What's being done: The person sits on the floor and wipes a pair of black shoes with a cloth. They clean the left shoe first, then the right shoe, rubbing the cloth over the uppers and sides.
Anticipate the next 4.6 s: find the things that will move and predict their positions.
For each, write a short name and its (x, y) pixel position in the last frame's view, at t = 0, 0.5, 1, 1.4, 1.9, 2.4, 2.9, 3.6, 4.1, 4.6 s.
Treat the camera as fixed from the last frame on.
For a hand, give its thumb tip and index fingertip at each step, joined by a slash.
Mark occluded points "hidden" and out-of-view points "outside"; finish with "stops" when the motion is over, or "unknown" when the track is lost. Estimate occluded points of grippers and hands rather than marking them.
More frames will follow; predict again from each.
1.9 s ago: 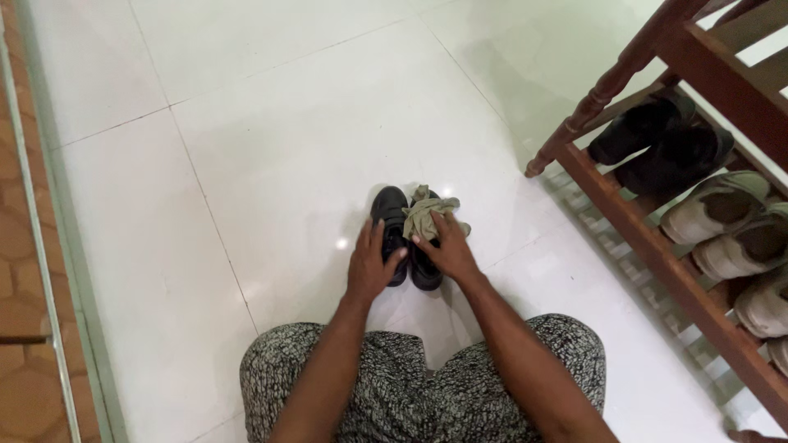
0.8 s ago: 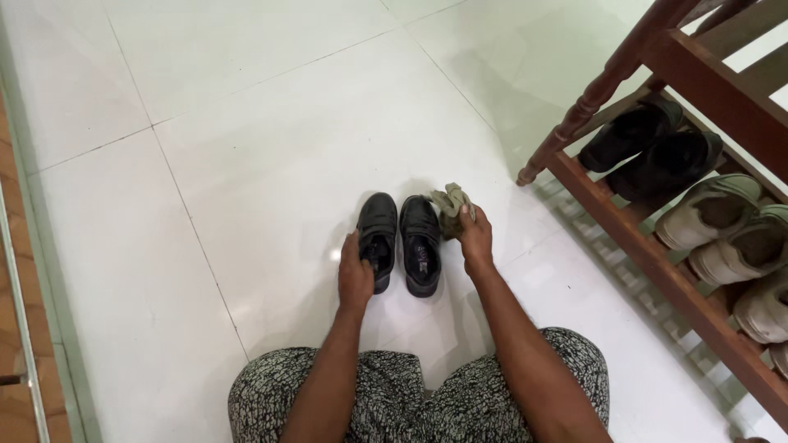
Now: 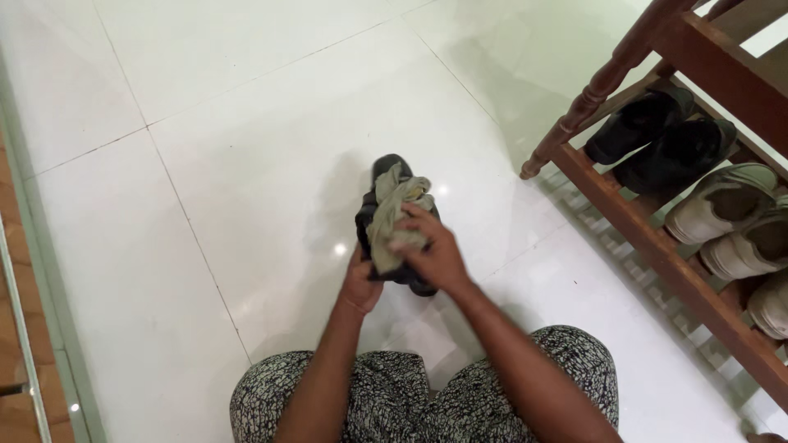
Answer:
black strap shoe: (379, 219) (405, 253) (367, 204) (357, 198) (391, 240) (366, 202) (378, 208) (365, 205) (355, 203) (376, 203)
olive-green cloth: (396, 212) (419, 192) (407, 261) (425, 230) (362, 191) (390, 230) (386, 166) (447, 183) (391, 213) (431, 135)
left hand: (381, 259)/(377, 220) (383, 286)/(394, 240) (362, 251)/(345, 210) (361, 226)/(333, 198) (375, 238)/(375, 217) (347, 221)/(344, 200) (367, 236)/(359, 209) (326, 220)/(376, 207) (327, 221)/(350, 206) (360, 226)/(363, 200)
right hand: (396, 249)/(399, 225) (427, 216)/(420, 175) (394, 262)/(398, 229) (436, 224)/(433, 210) (354, 174)/(378, 131) (369, 279)/(371, 238) (331, 178)/(369, 135) (479, 157)/(472, 131) (390, 238)/(385, 213) (471, 117)/(451, 105)

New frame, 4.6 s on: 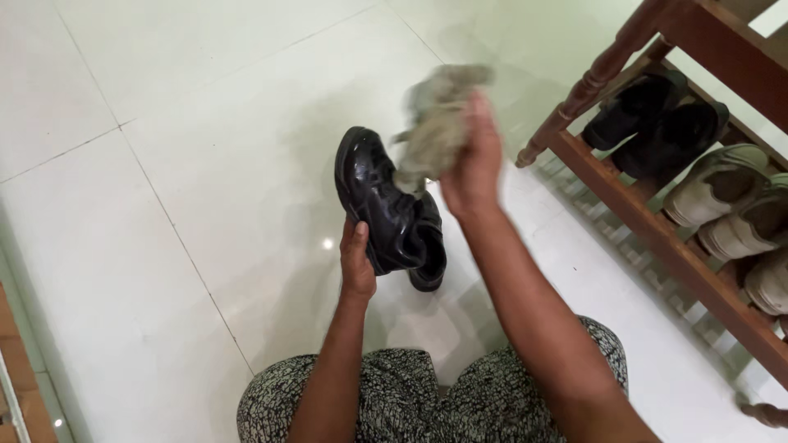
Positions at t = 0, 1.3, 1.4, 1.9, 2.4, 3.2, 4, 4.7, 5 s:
black strap shoe: (377, 199) (349, 195) (354, 196) (407, 239) (330, 207) (396, 261) (373, 216) (339, 220) (362, 212)
black strap shoe: (427, 246) (427, 246) (427, 246) (427, 246) (426, 220) (492, 185) stops
olive-green cloth: (436, 127) (388, 239) (454, 187) (434, 175) (433, 240) (413, 196) (401, 227) (366, 255) (422, 244)
left hand: (362, 224)/(363, 197) (322, 221)/(344, 199) (323, 215)/(352, 195) (375, 242)/(420, 241) (299, 232)/(343, 211) (373, 272)/(408, 236) (363, 247)/(380, 216) (334, 232)/(360, 217) (354, 229)/(358, 208)
right hand: (479, 107)/(456, 95) (391, 252)/(398, 235) (468, 190)/(452, 198) (444, 196)/(434, 172) (420, 238)/(450, 213) (423, 192)/(423, 166) (409, 224)/(405, 197) (364, 295)/(363, 220) (403, 249)/(409, 197)

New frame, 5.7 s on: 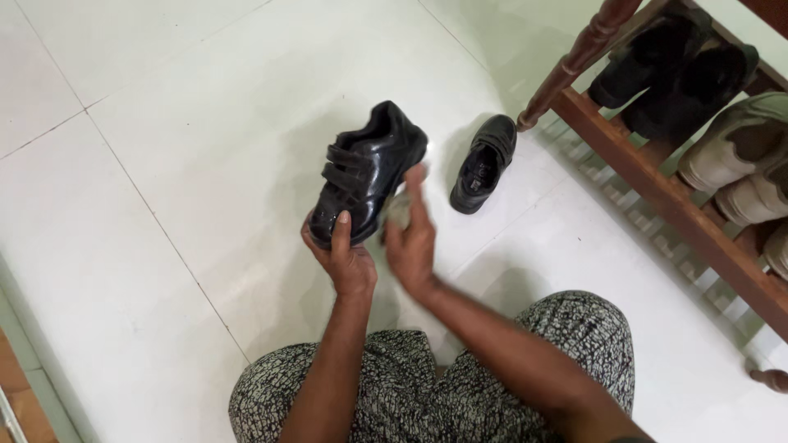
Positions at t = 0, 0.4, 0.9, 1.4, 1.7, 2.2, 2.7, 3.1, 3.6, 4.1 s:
black strap shoe: (367, 172) (379, 186) (352, 186) (377, 205) (369, 204) (395, 213) (362, 182) (358, 177) (367, 188) (347, 179)
olive-green cloth: (398, 214) (449, 153) (365, 217) (372, 183) (376, 171) (424, 160) (439, 136) (321, 220) (337, 197) (441, 144)
left hand: (340, 215)/(314, 207) (379, 216)/(339, 198) (345, 214)/(307, 196) (392, 220)/(348, 199) (383, 221)/(360, 207) (382, 236)/(356, 219) (345, 214)/(309, 195) (325, 217)/(302, 202) (341, 222)/(309, 198) (313, 213)/(295, 194)
right hand: (392, 211)/(414, 173) (436, 156)/(448, 119) (376, 241)/(361, 213) (390, 204)/(378, 143) (391, 188)/(389, 147) (427, 166)/(422, 149) (436, 145)/(449, 115) (344, 237)/(324, 213) (358, 214)/(328, 199) (426, 164)/(445, 132)

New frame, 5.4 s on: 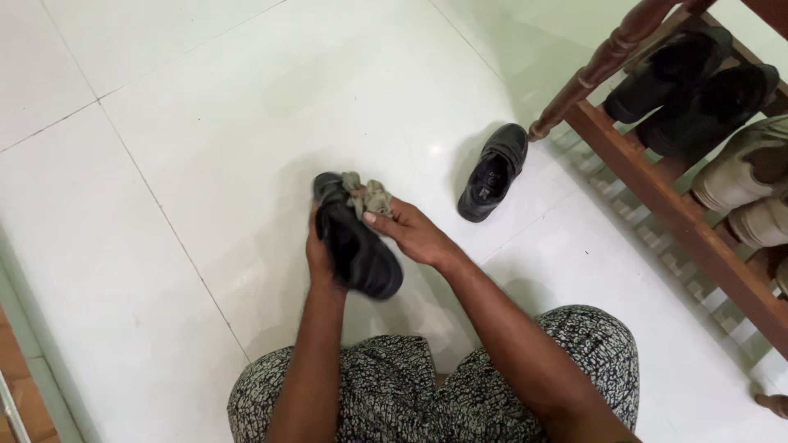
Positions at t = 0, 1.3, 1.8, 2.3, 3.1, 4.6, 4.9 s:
black strap shoe: (353, 240) (359, 182) (383, 178) (397, 175) (384, 184) (377, 174) (379, 177)
olive-green cloth: (367, 197) (441, 166) (411, 174) (475, 141) (389, 179) (428, 122) (399, 142)
left hand: (313, 206)/(339, 192) (313, 211)/(304, 193) (373, 214)/(378, 200) (403, 223)/(369, 190) (377, 232)/(390, 202) (345, 216)/(366, 196) (356, 218)/(382, 204)
right hand: (366, 217)/(357, 206) (414, 185)/(415, 158) (404, 187)/(403, 156) (466, 156)/(461, 148) (394, 202)/(382, 167) (457, 112)/(467, 68) (375, 172)/(392, 109)

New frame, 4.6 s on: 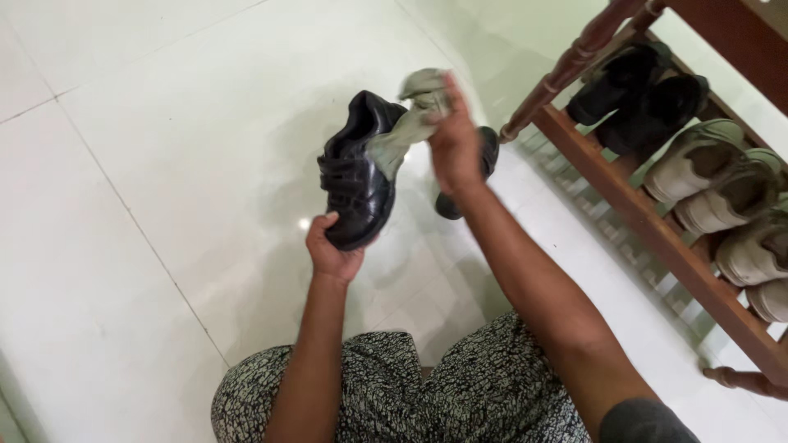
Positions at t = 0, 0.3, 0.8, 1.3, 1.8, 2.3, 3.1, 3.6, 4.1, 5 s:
black strap shoe: (361, 172) (362, 175) (355, 168) (359, 166) (300, 144) (355, 150) (315, 156) (377, 184) (351, 171) (372, 179)
olive-green cloth: (411, 121) (385, 139) (375, 179) (363, 153) (421, 170) (327, 191) (334, 201) (421, 137) (342, 189) (398, 165)
left hand: (330, 214)/(349, 194) (340, 215)/(365, 202) (338, 214)/(358, 200) (356, 210)/(343, 183) (323, 200)/(283, 175) (362, 211)/(343, 196) (347, 218)/(313, 188) (338, 241)/(376, 219) (319, 211)/(355, 202) (373, 224)/(330, 186)
right hand: (439, 111)/(446, 70) (361, 169)/(378, 107) (396, 169)/(388, 151) (379, 187)/(357, 168) (424, 151)/(423, 138) (357, 221)/(331, 204) (363, 217)/(338, 197) (418, 133)/(428, 94) (359, 216)/(331, 194) (403, 188)/(393, 144)

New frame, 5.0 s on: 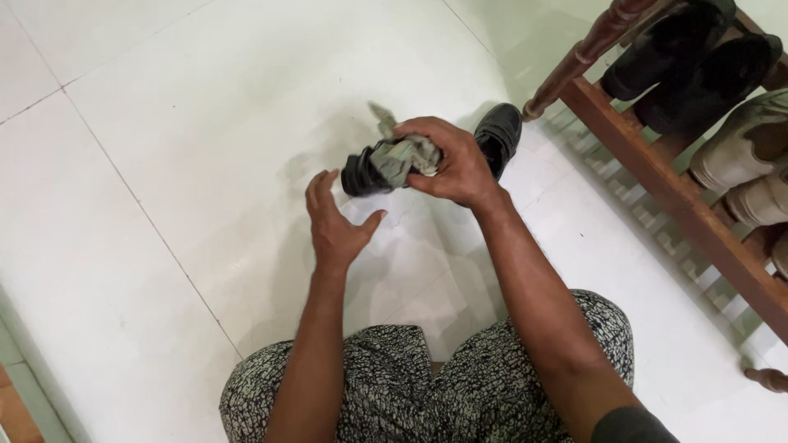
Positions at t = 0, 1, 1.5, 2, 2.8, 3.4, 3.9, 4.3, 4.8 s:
black strap shoe: (376, 170) (345, 164) (391, 185) (328, 166) (362, 163) (370, 164) (374, 199) (374, 199) (335, 181)
olive-green cloth: (404, 154) (369, 186) (364, 150) (357, 204) (396, 140) (425, 130) (369, 172) (391, 160) (329, 181)
left hand: (382, 214)/(335, 175) (365, 204)/(354, 180) (404, 248)/(399, 200) (343, 217)/(347, 179) (387, 224)/(331, 168) (372, 222)/(317, 175) (395, 233)/(351, 192) (391, 232)/(361, 197) (336, 211)/(339, 187)
right hand: (410, 178)/(398, 131) (386, 194)/(368, 179) (386, 153)/(366, 109) (383, 229)/(361, 210) (403, 149)/(400, 138) (431, 124)/(430, 110) (387, 191)/(374, 173) (387, 153)/(393, 144) (358, 195)/(346, 181)

